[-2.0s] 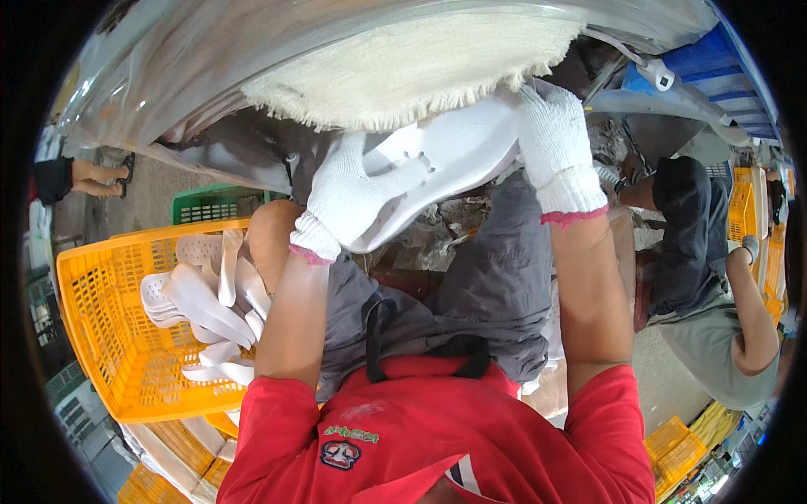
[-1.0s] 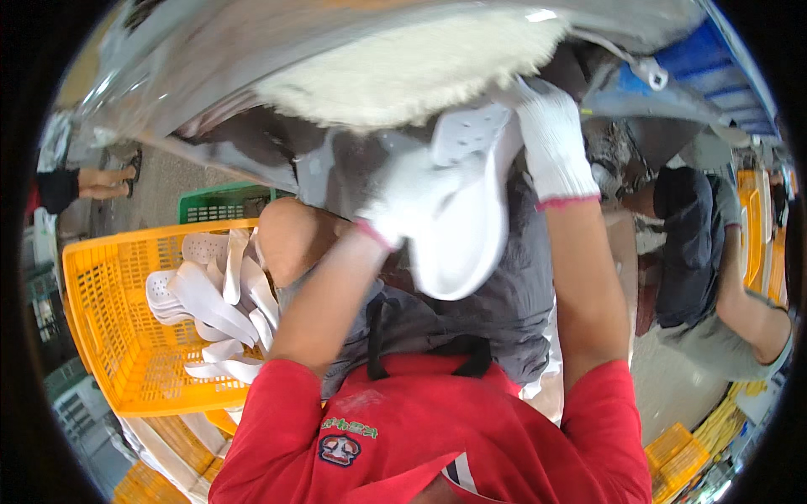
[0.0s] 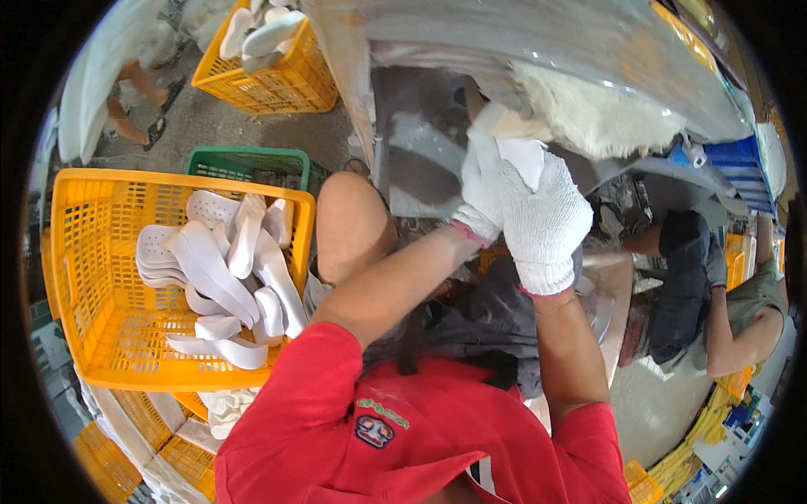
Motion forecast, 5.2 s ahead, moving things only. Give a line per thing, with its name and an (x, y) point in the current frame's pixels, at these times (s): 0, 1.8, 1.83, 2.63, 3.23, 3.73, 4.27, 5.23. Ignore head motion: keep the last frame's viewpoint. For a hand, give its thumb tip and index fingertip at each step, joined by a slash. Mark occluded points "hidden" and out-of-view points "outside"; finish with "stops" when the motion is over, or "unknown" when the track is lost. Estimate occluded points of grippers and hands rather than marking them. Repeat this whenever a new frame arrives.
white perforated shoe sole: (522, 159) (513, 190) (512, 176) (623, 279) hidden hidden hidden hidden
white perforated shoe sole: (213, 273) (213, 273) (213, 273) (213, 273) (275, 267) (511, 241) (540, 237) (511, 167)
white perforated shoe sole: (246, 236) (246, 236) (246, 236) (246, 236) (271, 237) (293, 238) (216, 279) (211, 275)
left hand: (513, 145)/(512, 130) (493, 126)/(508, 122) (490, 123)/(505, 120) (383, 207)/(370, 197) (291, 314)/(290, 292) (298, 244)/(282, 239) (218, 246)/(198, 236) (477, 160)/(450, 148)
right hand: (503, 174)/(527, 163) (488, 233)/(507, 203) (491, 229)/(509, 204) (583, 311)/(592, 294) (421, 340)/(422, 271) (561, 305)/(559, 281) (573, 312)/(573, 293) (580, 146)/(577, 138)

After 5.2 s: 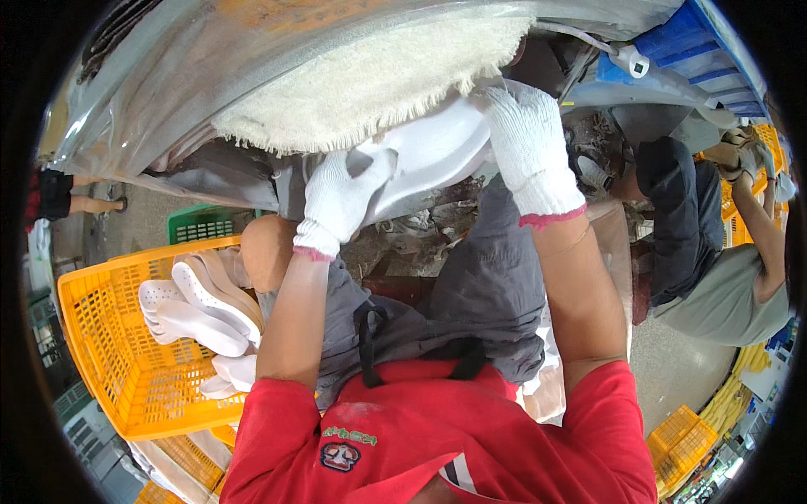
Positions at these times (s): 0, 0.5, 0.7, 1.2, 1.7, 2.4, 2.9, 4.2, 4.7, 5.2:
white perforated shoe sole: (422, 154) (452, 158) (491, 143) (468, 187) (419, 172) (411, 138) (418, 207) (476, 207) (599, 268) hidden
white perforated shoe sole: (202, 328) (202, 328) (202, 328) (202, 328) (202, 328) (202, 328) (202, 328) (202, 328) (184, 331) (352, 275)
left hand: (383, 159)/(363, 154) (446, 154)/(448, 139) (456, 113)/(460, 112) (462, 144)/(460, 138) (458, 133)/(452, 126) (402, 127)/(434, 110) (358, 112)/(398, 114) (383, 126)/(414, 112) (200, 279)/(178, 294) (307, 268)/(307, 246)
right hand: (479, 106)/(477, 98) (458, 160)/(479, 129) (495, 201)/(573, 139) (469, 114)/(480, 92) (398, 210)/(376, 176) (360, 157)/(386, 139) (377, 257)/(402, 198) (506, 275)/(499, 252) (581, 270)/(588, 248) (455, 309)/(454, 288)

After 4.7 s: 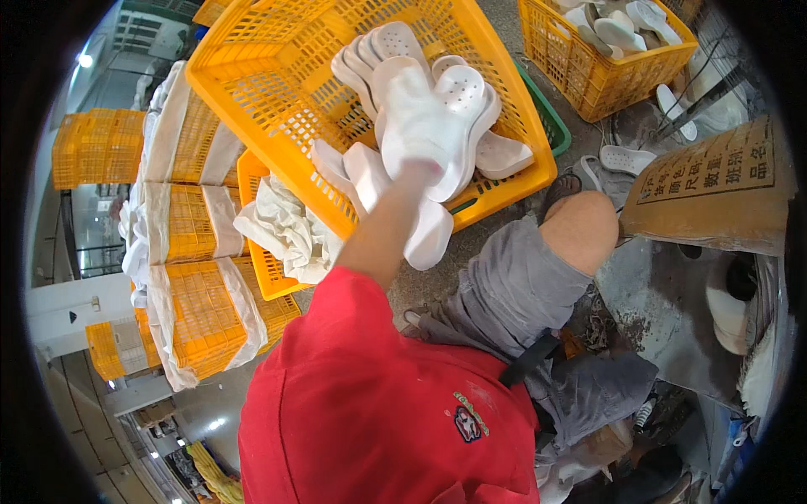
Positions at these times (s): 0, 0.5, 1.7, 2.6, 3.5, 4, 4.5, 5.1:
white perforated shoe sole: (403, 107) (616, 330) (672, 374) (689, 365) (697, 325) (660, 343) (656, 345) (640, 365)
left hand: (485, 113)/(446, 85) (591, 272)/(597, 255) (686, 359)/(691, 346) (705, 328)/(700, 351) (698, 306)/(703, 310) (704, 276)/(706, 301) (668, 258)/(688, 292) (675, 268)/(687, 292)
right hand: (590, 446)/(605, 441) (593, 405)/(596, 389) (695, 364)/(701, 350) (657, 393)/(680, 364) (689, 313)/(697, 316) (643, 339)/(668, 325) (667, 324)/(683, 311) (604, 406)/(620, 394)

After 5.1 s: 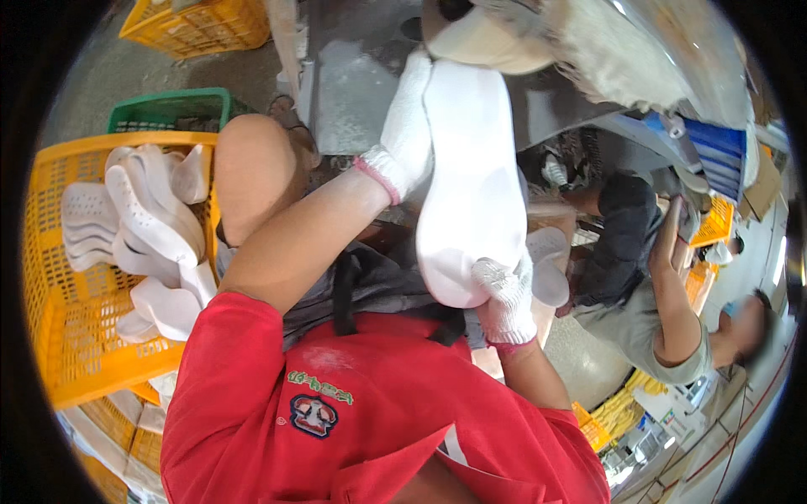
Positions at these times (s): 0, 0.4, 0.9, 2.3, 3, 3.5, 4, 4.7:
white perforated shoe sole: (470, 183) (517, 199) hidden hidden hidden hidden hidden hidden
white perforated shoe sole: (146, 219) (146, 219) (138, 225) (558, 183) (466, 125) (559, 121) (499, 158) (469, 123)
left hand: (411, 68)/(453, 71) (404, 105)/(402, 106) (135, 206)/(129, 205) (528, 120)/(534, 115) (464, 124)/(440, 82) (532, 81)/(527, 81) (507, 111)/(496, 109) (447, 51)/(469, 65)
right hand: (481, 252)/(489, 220) (526, 209)/(532, 187) (518, 240)/(523, 215) (575, 247)/(591, 222) (542, 94)/(535, 81) (558, 150)/(598, 125) (541, 110)/(558, 79) (460, 144)/(481, 107)

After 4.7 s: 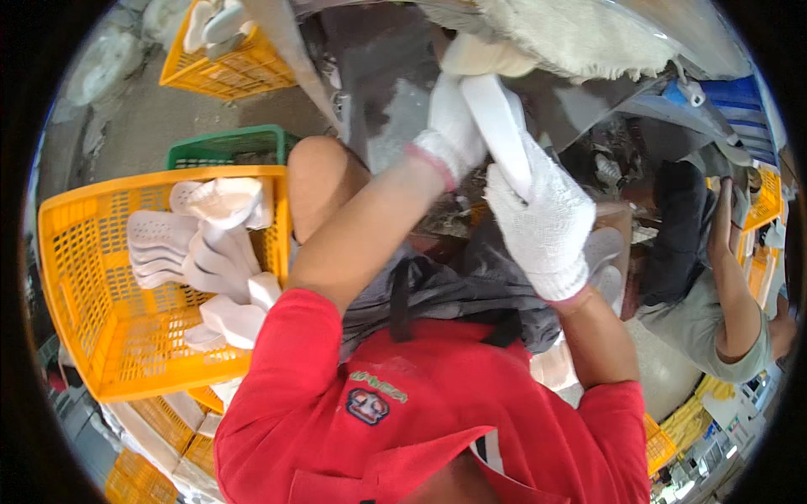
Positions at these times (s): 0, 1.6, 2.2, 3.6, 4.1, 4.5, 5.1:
white perforated shoe sole: (501, 130) (486, 96) (509, 179) hidden hidden hidden hidden
white perforated shoe sole: (227, 202) (227, 202) (227, 202) (384, 198) (585, 168) (484, 110) (556, 151)
left hand: (470, 64)/(493, 74) (441, 73)/(472, 70) (430, 88)/(467, 86) (428, 268)/(426, 260) (569, 114)/(570, 104) (469, 100)/(430, 91) (561, 94)/(549, 93)
right hand: (489, 151)/(503, 113) (459, 127)/(478, 97) (507, 236)/(514, 198) (545, 171)/(543, 153) (611, 232)/(626, 205) (566, 88)/(562, 83) (576, 151)/(599, 118)

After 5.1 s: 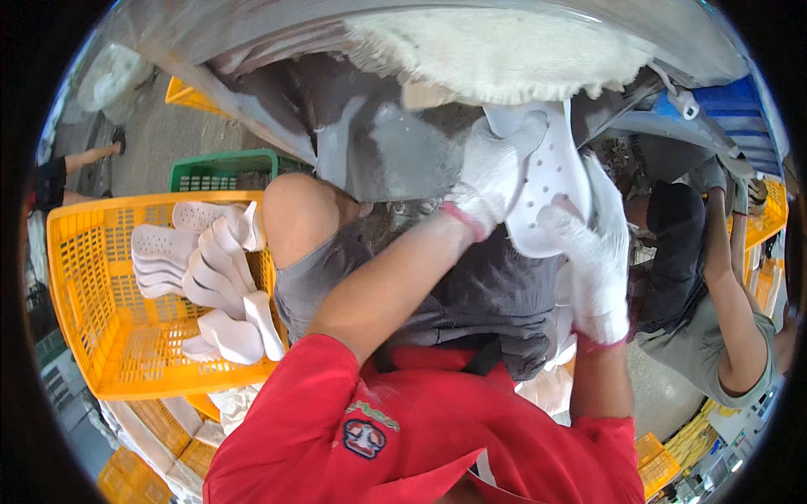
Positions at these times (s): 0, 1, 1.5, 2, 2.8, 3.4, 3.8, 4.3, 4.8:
white perforated shoe sole: (542, 176) (496, 180) (460, 135) (473, 212) (441, 196) (448, 130) (445, 152) (467, 205) (442, 206)
left hand: (537, 118)/(530, 116) (457, 102)/(506, 114) (462, 104)/(479, 108) (436, 93)/(470, 90) (437, 90)/(465, 92) (408, 98)/(454, 93) (449, 102)/(464, 95) (423, 96)/(451, 94) (414, 93)/(453, 87)
right hand: (550, 179)/(582, 141) (515, 230)/(494, 188) (450, 156)/(467, 131) (451, 148)/(461, 122) (440, 251)/(455, 193) (427, 160)/(454, 128) (438, 211)/(459, 192) (487, 289)/(491, 265) (494, 269)/(501, 235)

